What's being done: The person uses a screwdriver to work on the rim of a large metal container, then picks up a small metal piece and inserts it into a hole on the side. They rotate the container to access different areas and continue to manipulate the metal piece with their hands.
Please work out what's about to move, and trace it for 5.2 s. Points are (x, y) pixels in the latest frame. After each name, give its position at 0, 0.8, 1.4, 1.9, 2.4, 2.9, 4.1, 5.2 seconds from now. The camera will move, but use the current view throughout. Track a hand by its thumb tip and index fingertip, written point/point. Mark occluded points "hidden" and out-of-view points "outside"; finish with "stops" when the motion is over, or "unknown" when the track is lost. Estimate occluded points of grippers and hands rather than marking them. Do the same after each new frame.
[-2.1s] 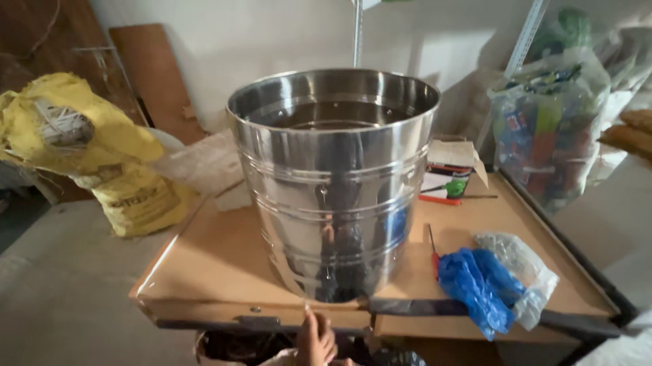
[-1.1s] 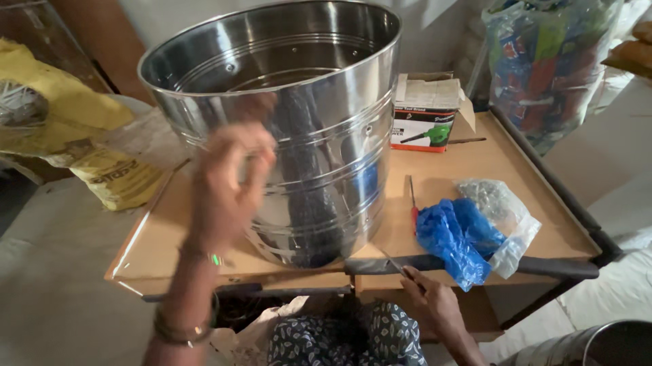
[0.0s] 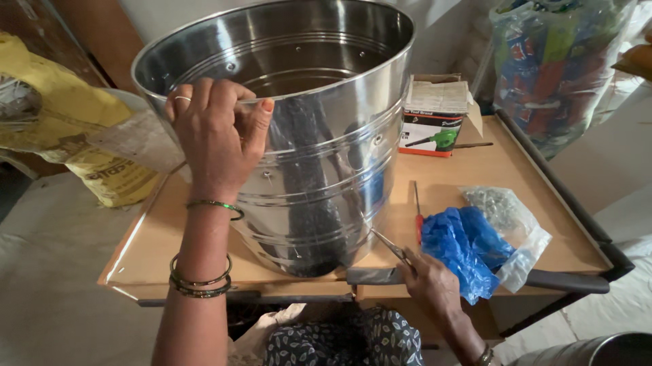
metal scissors with dark handles: (397, 251) (393, 251) (402, 247) (378, 262) (382, 258) (393, 236) (392, 218) (402, 234)
left hand: (274, 99)/(248, 103) (282, 101)/(251, 114) (292, 102)/(255, 110) (297, 99)/(255, 106) (297, 100)/(256, 103) (300, 102)/(257, 107) (300, 105)/(263, 112) (306, 104)/(264, 108)
right hand: (402, 266)/(407, 251) (401, 256)/(392, 261) (404, 259)/(402, 251) (378, 251)/(372, 263) (374, 267)/(373, 267) (395, 242)/(394, 235) (436, 168)/(413, 174) (399, 247)/(411, 223)

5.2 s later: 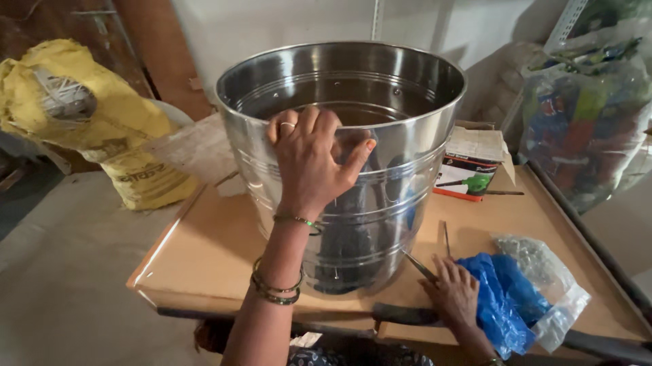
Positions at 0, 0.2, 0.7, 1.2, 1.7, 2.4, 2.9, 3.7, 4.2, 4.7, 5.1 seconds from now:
large stainless steel container: (339, 169) (341, 165) (336, 183) (337, 170) (341, 166) (340, 167) (341, 170) (342, 163) (341, 173) (335, 173) (334, 175)
metal scissors with dark handles: (427, 272) (421, 276) (431, 274) (417, 251) (444, 238) (444, 236) (444, 239) (444, 253) (438, 282) (401, 293) (409, 284)
right hand: (422, 286)/(436, 263) (415, 284)/(432, 257) (436, 286)/(437, 271) (416, 214)/(426, 206) (463, 183)/(445, 199) (458, 183)/(449, 196) (462, 187)/(453, 198) (461, 208)/(454, 219) (456, 264)/(441, 273) (404, 277)/(398, 281) (400, 288)/(401, 292)

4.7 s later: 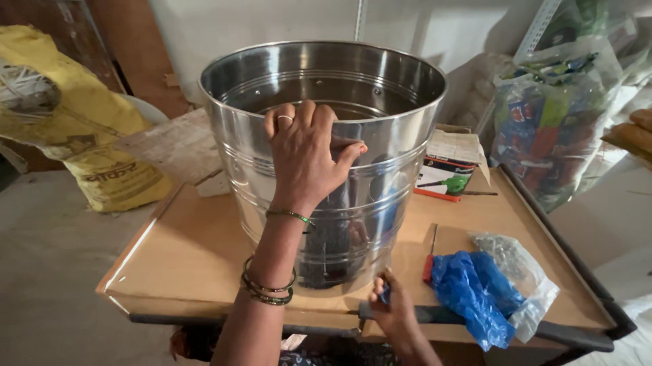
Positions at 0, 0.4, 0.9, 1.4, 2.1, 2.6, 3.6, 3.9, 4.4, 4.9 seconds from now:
large stainless steel container: (322, 167) (320, 169) (323, 172) (324, 170) (321, 172) (324, 175) (326, 189) (322, 189) stops
metal scissors with dark handles: (385, 287) (393, 278) (414, 261) (412, 260) (407, 259) (423, 270) (470, 229) (451, 222) (437, 211) (403, 217)
left hand: (365, 146)/(330, 128) (366, 146)/(329, 125) (365, 146)/(330, 126) (371, 148)/(336, 124) (370, 150)/(340, 125) (372, 148)/(342, 126) (330, 132)/(293, 131) (359, 136)/(314, 136) (360, 138)/(315, 141) (364, 141)/(317, 143)
right hand: (388, 271)/(381, 275) (384, 282)/(385, 286) (423, 273)/(415, 261) (419, 267)/(414, 265) (421, 272)/(409, 252) (430, 289)/(428, 275) (490, 262)/(481, 229) (481, 252)/(462, 218) (469, 238)/(443, 203) (405, 261)/(408, 217)

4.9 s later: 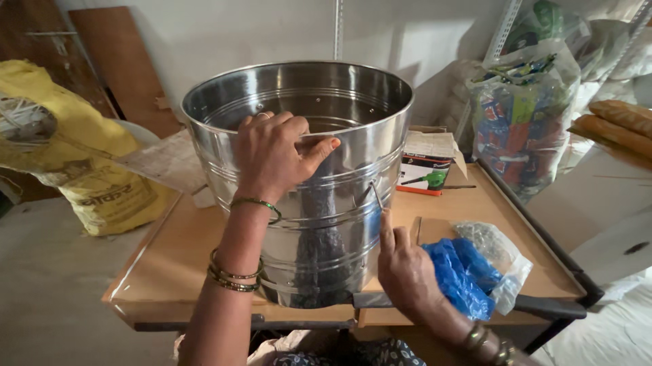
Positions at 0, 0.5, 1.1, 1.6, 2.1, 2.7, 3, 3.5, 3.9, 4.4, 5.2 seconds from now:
large stainless steel container: (304, 185) (305, 174) (306, 187) (303, 187) (308, 185) (309, 173) (313, 171) (307, 185) (306, 182) (311, 183) (319, 175)
metal scissors with dark handles: (383, 210) (377, 208) (385, 211) (396, 165) (375, 163) (421, 175) (420, 175) (395, 188) (339, 231) (380, 194) (407, 191)
left hand: (338, 142)/(298, 147) (347, 146)/(307, 145) (343, 147)/(306, 148) (339, 143)/(309, 141) (340, 146)/(314, 139) (339, 138)/(312, 146) (340, 138)/(316, 146) (339, 139)/(318, 140) (354, 168)/(319, 135) (355, 157)/(320, 135) (357, 141)/(326, 141)
right hand: (388, 250)/(387, 209) (365, 250)/(382, 212) (384, 246)/(394, 221) (396, 128)/(394, 112) (365, 157)/(374, 140) (448, 140)/(440, 146) (440, 141)/(430, 152) (408, 192)/(405, 186) (328, 239)/(322, 218) (372, 198)/(369, 195) (435, 179)/(424, 180)

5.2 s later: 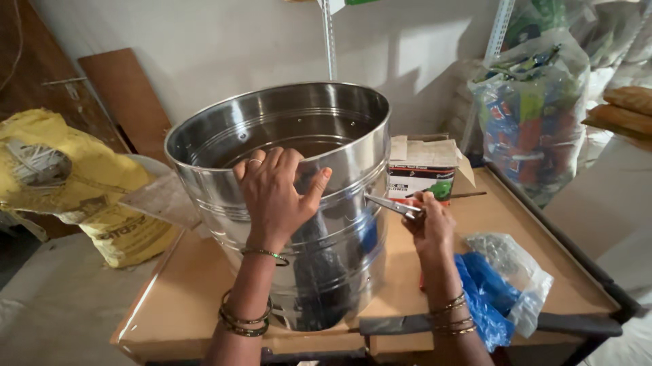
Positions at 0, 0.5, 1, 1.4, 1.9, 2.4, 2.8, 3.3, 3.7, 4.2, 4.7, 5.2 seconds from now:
large stainless steel container: (293, 206) (290, 215) (291, 198) (290, 205) (285, 219) (279, 214) (284, 215) (280, 210) (280, 222) (282, 214) (284, 213) (282, 200)
metal scissors with dark handles: (402, 208) (394, 233) (391, 225) (386, 230) (403, 211) (342, 181) (365, 185) (385, 169) (398, 210) (361, 236) (399, 217) (409, 197)
right hand: (430, 194)/(419, 195) (405, 242)/(403, 233) (397, 237)/(396, 244) (390, 244)/(389, 239) (424, 177)/(422, 175) (331, 110)/(327, 110) (368, 128)/(366, 122) (394, 95)/(389, 95) (420, 218)/(415, 209) (342, 264)/(369, 240) (424, 216)/(421, 215) (421, 173)/(411, 172)

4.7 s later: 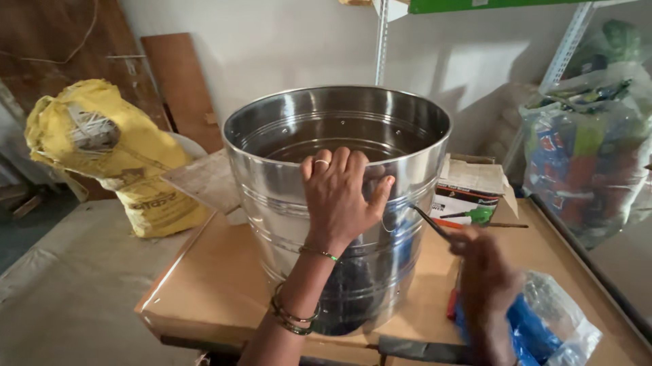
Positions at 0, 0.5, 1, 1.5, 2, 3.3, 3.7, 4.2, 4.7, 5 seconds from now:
large stainless steel container: (335, 209) (336, 196) (334, 214) (337, 220) (327, 229) (323, 221) (318, 215) (326, 207) (331, 216) (321, 219)
metal scissors with dark handles: (443, 233) (449, 214) (444, 234) (500, 293) (478, 300) (420, 251) (454, 236) (442, 245) (460, 279) (452, 315)
left hand: (391, 177)/(361, 171) (388, 167)/(366, 169) (394, 168)/(375, 159) (297, 194)/(264, 159) (335, 200)/(291, 187) (322, 167)/(279, 181) (323, 184)/(285, 183) (334, 186)/(290, 184) (331, 182)/(297, 174) (327, 189)/(299, 164)
right hand: (471, 236)/(468, 235) (465, 191)/(455, 189) (468, 231)/(448, 231) (528, 300)/(509, 307) (487, 322)/(476, 310) (421, 257)/(425, 245) (475, 220)/(470, 230) (462, 234)/(446, 255) (484, 281)/(474, 286) (478, 318)/(470, 328)

